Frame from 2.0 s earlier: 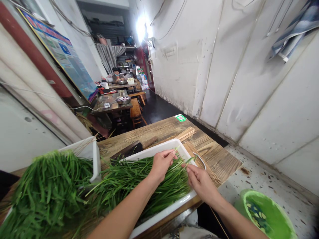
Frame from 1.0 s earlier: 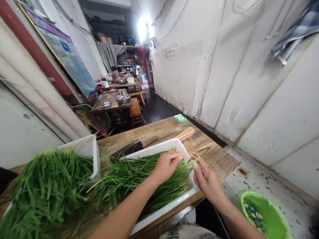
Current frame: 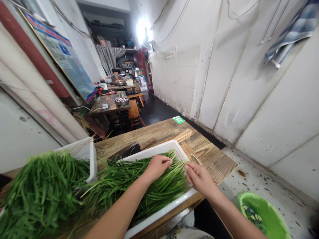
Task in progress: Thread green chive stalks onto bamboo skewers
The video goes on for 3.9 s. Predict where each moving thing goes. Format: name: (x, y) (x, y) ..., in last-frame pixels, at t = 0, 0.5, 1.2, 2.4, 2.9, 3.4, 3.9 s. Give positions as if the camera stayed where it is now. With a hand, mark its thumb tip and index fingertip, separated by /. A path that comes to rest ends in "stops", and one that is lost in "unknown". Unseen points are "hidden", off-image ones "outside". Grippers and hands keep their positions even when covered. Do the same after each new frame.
green chive stalk: hidden hidden hidden hidden hidden (176, 167) (172, 154)
left hand: (172, 160)/(173, 166) (171, 157)/(172, 155) (171, 157)/(172, 154) (174, 161)/(177, 157) (176, 166)/(177, 166) (179, 168)/(180, 169) (175, 155)/(177, 158)

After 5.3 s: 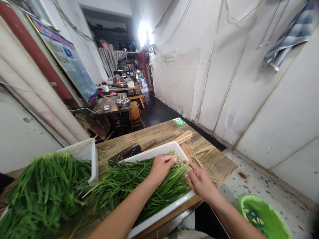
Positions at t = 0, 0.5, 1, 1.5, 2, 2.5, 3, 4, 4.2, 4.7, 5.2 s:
green chive stalk: hidden hidden (164, 159) (167, 157) (171, 155) (172, 155) (171, 155) (173, 156) (174, 156) hidden hidden
left hand: (178, 160)/(181, 158) (172, 162)/(171, 162) (165, 161)/(167, 161) (169, 156)/(169, 157) (176, 154)/(176, 155) (177, 154)/(175, 158) (176, 155)/(175, 158) (178, 156)/(177, 158) (178, 155)/(178, 159) (175, 158)/(177, 160) (163, 154)/(165, 151)

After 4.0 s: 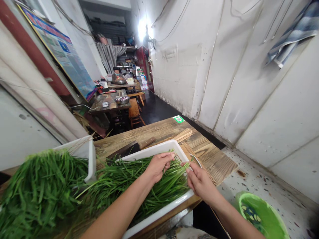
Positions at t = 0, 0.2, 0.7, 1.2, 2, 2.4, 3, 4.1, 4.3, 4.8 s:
green chive stalk: hidden hidden hidden hidden hidden hidden (162, 158) (171, 154) stops
left hand: (176, 155)/(176, 157) (177, 155)/(177, 158) (173, 157)/(176, 159) (162, 153)/(164, 150) (160, 161)/(162, 162) (162, 162)/(162, 166) (162, 161)/(162, 164) (175, 154)/(175, 159) (175, 155)/(176, 158) (175, 156)/(176, 157)

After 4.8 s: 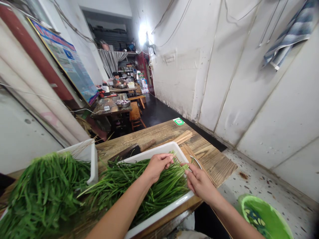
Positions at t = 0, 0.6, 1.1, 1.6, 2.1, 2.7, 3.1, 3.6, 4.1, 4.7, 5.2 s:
green chive stalk: (171, 156) (172, 157) (179, 166) hidden hidden hidden hidden hidden hidden hidden hidden
green chive stalk: hidden hidden hidden hidden (168, 157) (170, 155) (172, 157) (171, 157) (172, 158) (177, 165) hidden
left hand: (175, 157)/(175, 158) (175, 158)/(176, 157) (179, 166)/(184, 169) (165, 161)/(166, 164) (168, 159)/(171, 158) (171, 156)/(173, 155) (174, 158)/(175, 157) (174, 158)/(176, 158) (173, 158)/(175, 157) (177, 164)/(182, 164) (166, 163)/(167, 166)

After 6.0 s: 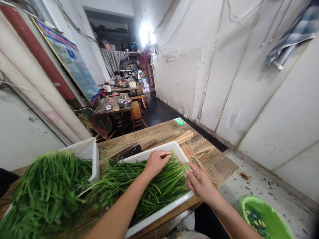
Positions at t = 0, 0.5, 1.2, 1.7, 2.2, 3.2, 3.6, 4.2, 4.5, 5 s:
green chive stalk: (169, 155) (173, 156) (173, 157) (173, 157) (173, 156) (178, 163) hidden hidden hidden hidden
green chive stalk: hidden hidden hidden hidden hidden hidden hidden hidden (172, 164) (172, 155)
left hand: (170, 157)/(173, 155) (175, 157)/(176, 155) (175, 158)/(176, 157) (175, 158)/(175, 157) (175, 159)/(175, 156) (178, 164)/(181, 163) (169, 161)/(172, 161) (173, 165)/(175, 163) (172, 165)/(175, 165) (173, 156)/(175, 156)

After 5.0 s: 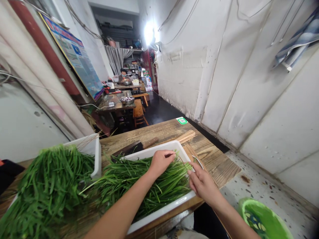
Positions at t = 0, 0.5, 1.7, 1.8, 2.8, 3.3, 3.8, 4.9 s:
left hand: (175, 155)/(177, 155) (176, 157)/(178, 159) (175, 157)/(179, 158) (175, 157)/(179, 158) (179, 161)/(180, 161) (179, 155)/(179, 154) (178, 157)/(179, 155) (171, 159)/(171, 161)

